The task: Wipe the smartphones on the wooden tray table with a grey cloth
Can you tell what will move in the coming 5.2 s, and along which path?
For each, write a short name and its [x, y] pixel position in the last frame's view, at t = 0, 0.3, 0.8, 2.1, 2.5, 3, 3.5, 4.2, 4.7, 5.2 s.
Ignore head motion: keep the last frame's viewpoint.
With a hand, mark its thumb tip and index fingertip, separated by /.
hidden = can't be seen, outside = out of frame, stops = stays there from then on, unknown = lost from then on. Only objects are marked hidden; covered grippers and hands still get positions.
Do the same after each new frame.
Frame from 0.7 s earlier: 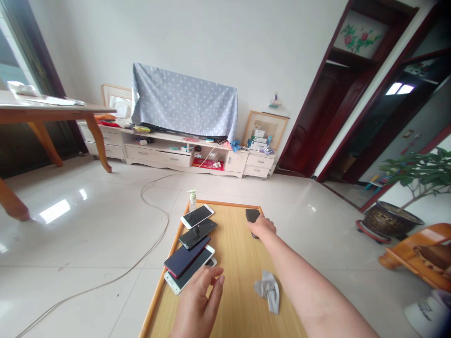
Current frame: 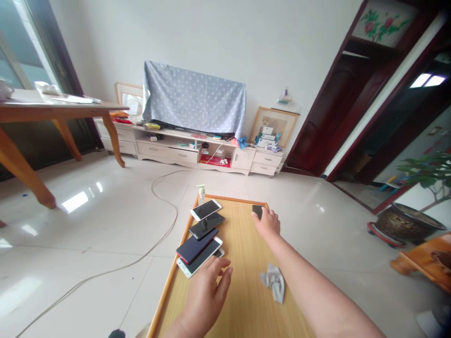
small white smartphone: [219, 253] [219, 253] [207, 269] [234, 283] [230, 295] [235, 304] [237, 308] outside outside [248, 337]
large white smartphone: [202, 257] [202, 257] [201, 260] [216, 266] [215, 263] [210, 265] stops
grey cloth: [273, 281] [273, 281] [273, 281] [273, 281] [273, 281] [271, 279] [273, 283] [242, 307] [237, 318] [224, 322]
left hand: [231, 272]/[232, 270] [209, 273]/[213, 278] [178, 303]/[178, 307] [216, 331]/[223, 313] [212, 318]/[218, 310] outside/[221, 305] outside/[226, 324] outside outside outside
right hand: [255, 214]/[262, 210] [234, 242]/[230, 238] [224, 262]/[219, 257] [233, 314]/[230, 290] [235, 324]/[229, 299] [283, 298]/[280, 283] [300, 310]/[292, 308] outside outside outside

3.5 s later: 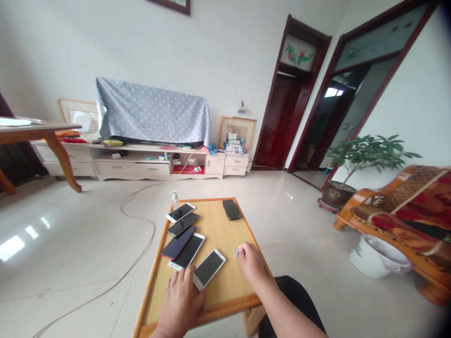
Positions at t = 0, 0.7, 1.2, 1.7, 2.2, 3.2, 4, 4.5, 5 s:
small white smartphone: [209, 269] [214, 292] [215, 295] [216, 291] [216, 296] [214, 307] [217, 315] outside outside
grey cloth: [240, 253] [216, 273] [211, 280] [201, 285] [211, 282] [214, 267] [217, 279] [219, 292] [233, 260]
left hand: [199, 289]/[197, 270] [209, 315]/[200, 293] [208, 320]/[200, 303] [201, 318]/[198, 308] [209, 321]/[199, 307] [211, 333]/[200, 317] outside/[197, 332] outside outside
right hand: [244, 252]/[241, 253] [220, 293]/[215, 286] [215, 309]/[208, 296] [200, 317]/[192, 301] [216, 317]/[206, 303] [221, 295]/[213, 284] unknown

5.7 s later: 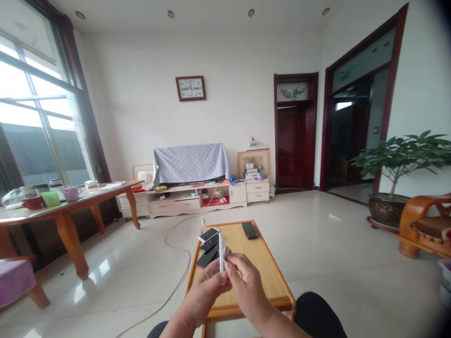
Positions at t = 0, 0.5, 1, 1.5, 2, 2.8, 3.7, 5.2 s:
small white smartphone: [222, 253] [221, 258] [222, 259] [221, 257] [221, 258] [221, 261] [214, 259] [223, 278]
grey cloth: [227, 253] [224, 263] [216, 259] [210, 263] [208, 263] [231, 253] [225, 274] [220, 257]
left hand: [226, 273]/[232, 262] [213, 267]/[225, 265] stops
right hand: [229, 264]/[225, 260] [223, 261]/[226, 265] [222, 261]/[223, 266] [218, 265]/[219, 270] [220, 263]/[219, 265] [232, 252]/[232, 251] [231, 267]/[229, 266] [229, 256]/[230, 255]

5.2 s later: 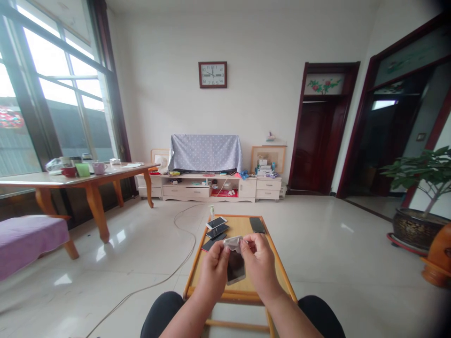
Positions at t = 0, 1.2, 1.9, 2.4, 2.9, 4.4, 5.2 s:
small white smartphone: [235, 264] [244, 255] [234, 266] [235, 257] [235, 254] stops
grey cloth: [233, 244] [247, 242] [245, 263] [249, 262] [246, 258] [244, 255] [249, 259]
left hand: [232, 250]/[234, 248] [238, 277]/[235, 247] [232, 283]/[227, 267] [233, 269]/[229, 259] [233, 265]/[227, 256] [231, 261]/[225, 256] [233, 260]/[226, 257]
right hand: [242, 244]/[243, 244] [253, 237]/[254, 232] [253, 257]/[252, 255] [251, 249]/[250, 251] [245, 245]/[244, 247] [236, 252]/[235, 248] [246, 257]/[244, 251]

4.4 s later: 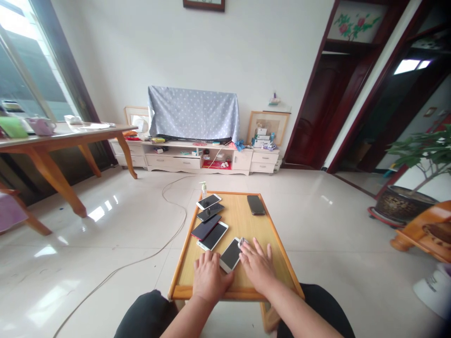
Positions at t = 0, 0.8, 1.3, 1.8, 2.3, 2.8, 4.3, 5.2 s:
small white smartphone: [232, 254] [234, 253] [235, 251] [236, 251] [237, 238] hidden [250, 199] [252, 202]
large white smartphone: [214, 236] [214, 236] [214, 236] [214, 236] [214, 236] [214, 236] [215, 231] [223, 245]
grey cloth: [242, 244] [247, 248] [248, 249] [248, 249] [248, 249] [248, 249] [248, 249] [253, 245]
left hand: [230, 271]/[222, 260] [233, 269]/[223, 263] [239, 262]/[228, 264] [238, 256]/[229, 258] [238, 257]/[236, 255] [221, 241]/[221, 233] [215, 230]/[215, 227] [213, 254]/[209, 238]
right hand: [239, 259]/[235, 250] [252, 266]/[248, 254] [261, 266]/[256, 258] [244, 251]/[243, 257] [235, 241]/[236, 245] unknown

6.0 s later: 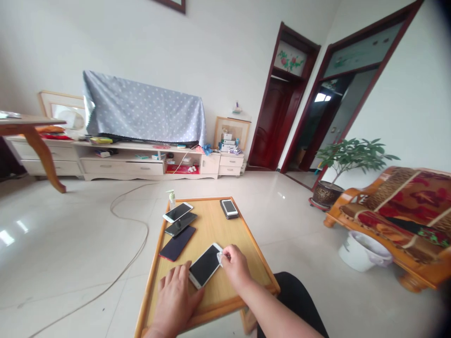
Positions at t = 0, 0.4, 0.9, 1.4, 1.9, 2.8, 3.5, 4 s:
grey cloth: [221, 256] [202, 276] [201, 276] [194, 275] [207, 248] [192, 265] [211, 256] [209, 265]
left hand: [197, 286]/[191, 265] [194, 283]/[186, 270] [193, 285]/[186, 272] [189, 286]/[184, 277] [192, 287]/[185, 275] [187, 280]/[187, 273] [196, 283]/[187, 275] [196, 284]/[186, 276]
right hand: [225, 256]/[224, 257] [202, 289]/[195, 275] [200, 284]/[193, 271] [193, 282]/[184, 275] [200, 257]/[197, 250] [190, 277]/[182, 265] [206, 272]/[201, 261] [207, 280]/[201, 267]

